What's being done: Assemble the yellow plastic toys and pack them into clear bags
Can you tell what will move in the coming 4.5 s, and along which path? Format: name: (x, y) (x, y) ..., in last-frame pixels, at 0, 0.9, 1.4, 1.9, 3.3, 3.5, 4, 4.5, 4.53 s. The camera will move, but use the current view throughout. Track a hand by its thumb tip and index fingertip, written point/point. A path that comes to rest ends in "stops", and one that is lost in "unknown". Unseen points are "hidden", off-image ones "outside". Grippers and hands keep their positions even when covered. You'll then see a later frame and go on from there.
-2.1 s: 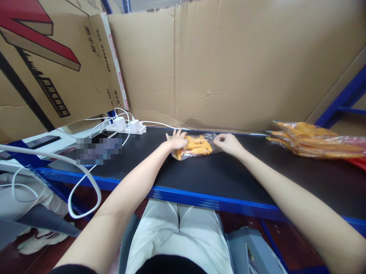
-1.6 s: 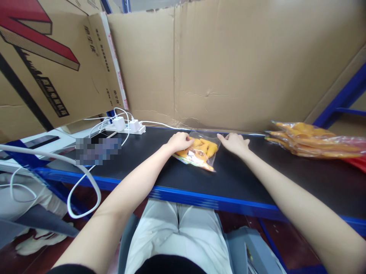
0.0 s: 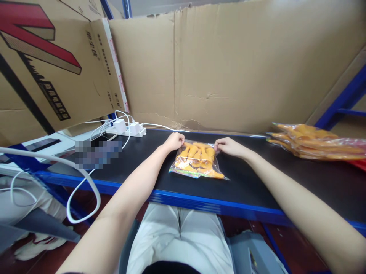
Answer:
clear plastic bag with colorful header: (198, 160) (211, 140) hidden hidden (311, 127) stops
bunch of yellow plastic toy parts: (198, 159) (212, 140) hidden hidden (310, 128) stops
left hand: (178, 143)/(182, 146) (178, 130)/(184, 127) (180, 135)/(185, 132) (181, 136)/(184, 132) (151, 120)/(137, 109) (174, 122)/(166, 108) (176, 144)/(175, 140) unknown
right hand: (218, 147)/(216, 151) (220, 129)/(216, 129) unknown

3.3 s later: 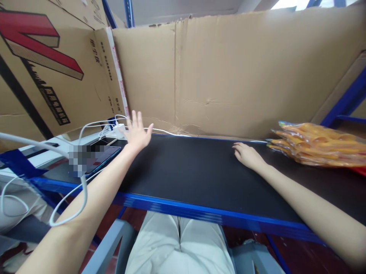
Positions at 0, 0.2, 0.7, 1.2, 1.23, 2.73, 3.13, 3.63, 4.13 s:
clear plastic bag with colorful header: (312, 134) (312, 134) (312, 134) (312, 134) (312, 134) (287, 131) (255, 137) (203, 148) (201, 149)
bunch of yellow plastic toy parts: (310, 135) (310, 135) (310, 135) (310, 135) (310, 135) (283, 133) (249, 137) (194, 151) (196, 150)
left hand: (152, 125)/(138, 114) (174, 127)/(167, 113) (176, 149)/(176, 145) unknown
right hand: (236, 151)/(232, 149) (236, 151)/(232, 150) (236, 152)/(232, 151) (236, 153)/(232, 151) (236, 153)/(232, 151) (291, 128)/(294, 127) (253, 133)/(254, 133) (202, 154)/(196, 148) (201, 161)/(196, 142)

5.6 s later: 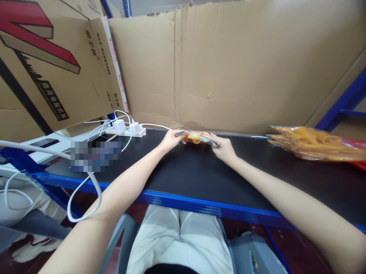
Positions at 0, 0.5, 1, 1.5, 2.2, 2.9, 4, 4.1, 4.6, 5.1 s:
clear plastic bag with colorful header: (197, 138) (197, 141) (201, 138) (206, 136) (218, 125) (202, 89) (197, 134) (197, 135) (200, 126) (208, 122)
bunch of yellow plastic toy parts: (196, 139) (196, 141) (199, 140) (209, 139) (226, 141) (219, 145) stops
left hand: (187, 135)/(189, 133) (184, 135)/(180, 140) (188, 141)/(187, 142) (190, 131)/(192, 135) (201, 122)/(200, 125) (177, 89)/(187, 92) (179, 124)/(179, 133) (179, 124)/(179, 133) (182, 123)/(179, 132) (182, 123)/(181, 133)
right hand: (212, 143)/(201, 136) (208, 149)/(199, 138) (215, 138)/(210, 134) (221, 133)/(216, 133) (228, 112)/(237, 119) unknown

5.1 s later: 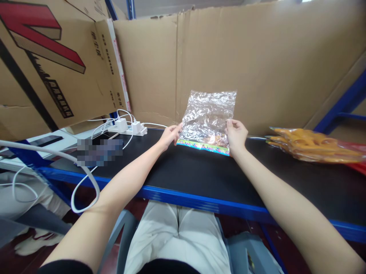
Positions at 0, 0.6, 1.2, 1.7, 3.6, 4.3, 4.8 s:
clear plastic bag with colorful header: (208, 123) (196, 138) (196, 142) (194, 140) (158, 126) (159, 126) (157, 131)
left hand: (182, 123)/(181, 132) (179, 124)/(178, 129) (178, 126)/(176, 132) (176, 124)/(174, 125) (164, 139)/(160, 133) (166, 138)/(160, 134) (176, 140)/(173, 133)
right hand: (227, 118)/(227, 122) (215, 127)/(214, 132) (214, 130)/(213, 132) (213, 130)/(210, 130) (207, 144)/(202, 140) (219, 132)/(219, 125) unknown

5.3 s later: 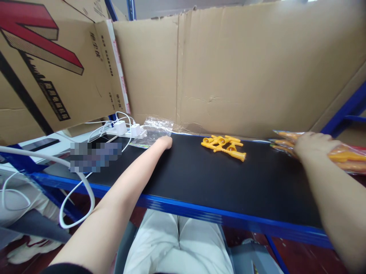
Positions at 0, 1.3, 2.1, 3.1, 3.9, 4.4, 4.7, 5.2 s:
clear plastic bag with colorful header: (306, 141) (216, 112) (199, 135) (199, 134) (199, 132) (200, 120) (198, 116) (195, 119)
bunch of yellow plastic toy parts: (297, 140) (217, 112) (199, 138) (198, 138) (200, 136) (202, 132) (200, 132) (198, 137)
left hand: (171, 147)/(171, 144) (187, 127)/(182, 120) (187, 127)/(188, 128) (186, 122)/(187, 129) (188, 125)/(190, 128) (187, 114)/(189, 115) (185, 110)/(188, 110) (188, 127)/(188, 126)
right hand: (302, 130)/(306, 130) (225, 120)/(222, 106) unknown

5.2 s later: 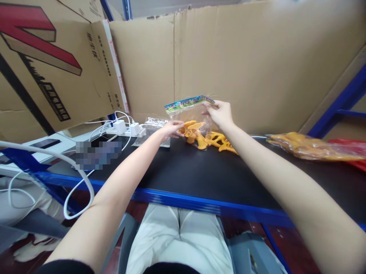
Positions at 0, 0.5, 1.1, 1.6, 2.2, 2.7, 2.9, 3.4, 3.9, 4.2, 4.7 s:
clear plastic bag with colorful header: (192, 116) (195, 110) (207, 104) (219, 94) (214, 95) (197, 119) (199, 121) (202, 123) (203, 125) (205, 128) (193, 127)
bunch of yellow plastic toy parts: (195, 134) (198, 135) (200, 135) (200, 137) (202, 140) (200, 143) stops
left hand: (186, 124)/(186, 124) (191, 132)/(189, 134) (192, 136)/(191, 135) (190, 140)/(190, 137) (185, 142)/(190, 142) (189, 137)/(190, 139) (192, 139)/(191, 139) (197, 147)/(195, 138) (190, 132)/(194, 131) (194, 134)/(194, 133) (181, 125)/(182, 127)
right hand: (202, 102)/(202, 105) (208, 93)/(207, 96) (222, 85)/(218, 88) (236, 71)/(232, 75) (230, 99)/(229, 90) (222, 127)/(210, 119) (223, 121)/(213, 118) (220, 123)/(217, 121) (220, 127)/(217, 123) (222, 132)/(216, 126) (213, 132)/(209, 126)

